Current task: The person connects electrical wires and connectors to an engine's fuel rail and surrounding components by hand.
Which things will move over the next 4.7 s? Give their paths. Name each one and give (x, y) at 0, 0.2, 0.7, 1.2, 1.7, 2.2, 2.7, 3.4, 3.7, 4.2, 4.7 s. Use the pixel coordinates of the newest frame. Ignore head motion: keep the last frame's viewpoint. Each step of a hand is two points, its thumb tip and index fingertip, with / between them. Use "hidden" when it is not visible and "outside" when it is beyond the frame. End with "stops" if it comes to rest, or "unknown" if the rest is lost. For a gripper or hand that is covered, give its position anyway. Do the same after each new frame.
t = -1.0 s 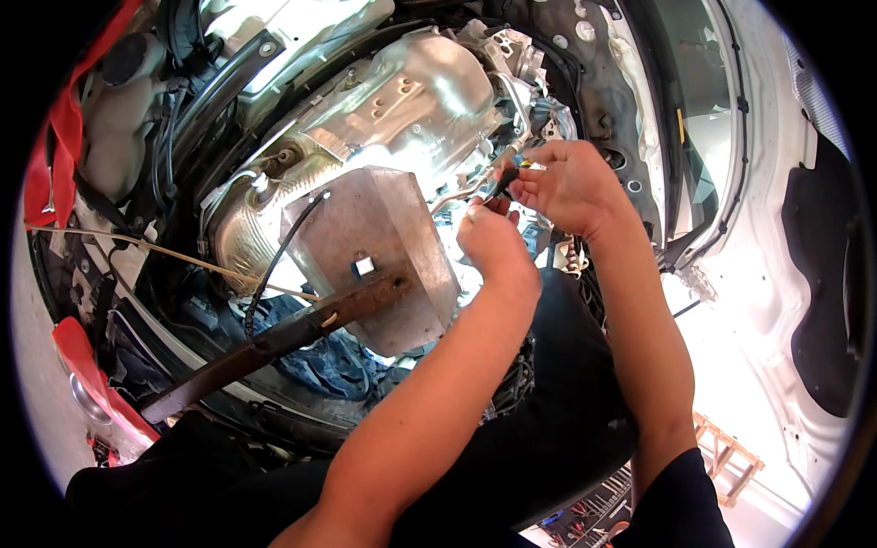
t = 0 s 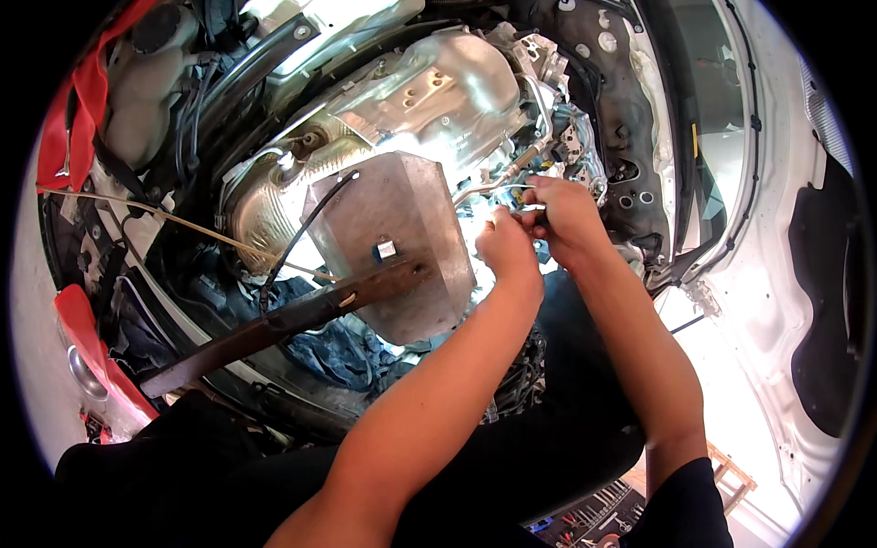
black connector with thin wire leads: (529, 216) (532, 211) (538, 232) (540, 229) (525, 211) (553, 231) (559, 234) (541, 206) (519, 217) (519, 218) (522, 177)
left hand: (495, 211)/(512, 213) (499, 210)/(516, 215) (505, 218)/(511, 226) (521, 207)/(527, 208) (545, 229)/(546, 209) (533, 197)/(548, 206) (527, 222)/(535, 230) (479, 220)/(474, 227) (474, 238)/(470, 242) (498, 220)/(473, 204) (487, 218)/(473, 202)
right hand: (537, 187)/(528, 186) (529, 182)/(520, 185) (530, 204)/(536, 213) (526, 209)/(524, 219) (551, 227)/(559, 219) (565, 198)/(560, 233) (567, 187)/(572, 223) (525, 189)/(539, 222) (527, 211)/(530, 218) (536, 224)/(520, 221) (543, 196)/(525, 181)

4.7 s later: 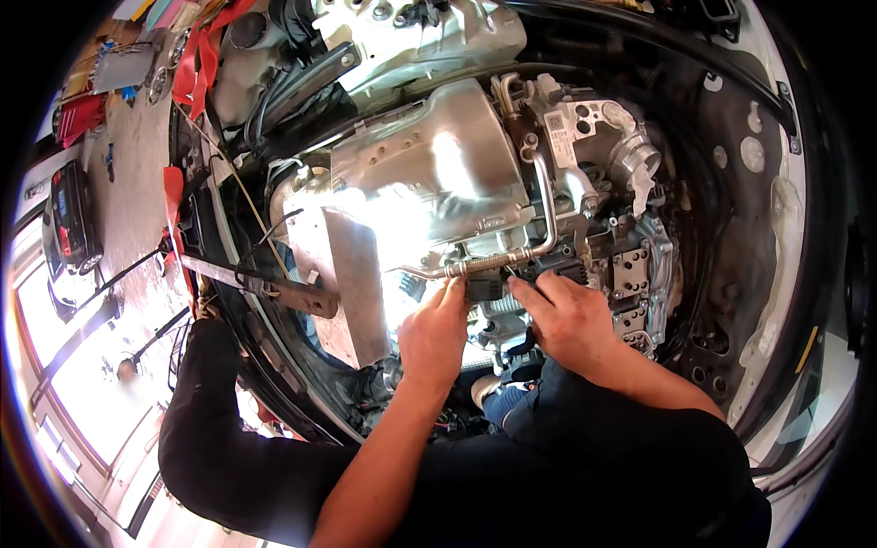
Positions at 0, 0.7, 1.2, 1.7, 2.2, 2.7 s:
black connector with thin wire leads: (518, 279) (545, 382) (642, 352) (639, 301) (640, 292) (647, 287)
black ignition coil: (567, 271) (567, 271) (567, 271) (561, 287) (537, 280) (543, 295)
left hand: (463, 301)/(457, 278) (470, 303)/(454, 276) (562, 284)/(564, 299) (539, 277)/(551, 299) (496, 284)/(523, 299) (516, 303)/(525, 320)
right hand: (533, 315)/(515, 286) (559, 393)/(559, 384) (639, 349)/(646, 344) (650, 287)/(652, 284) (654, 284)/(655, 276) (672, 283)/(664, 275)

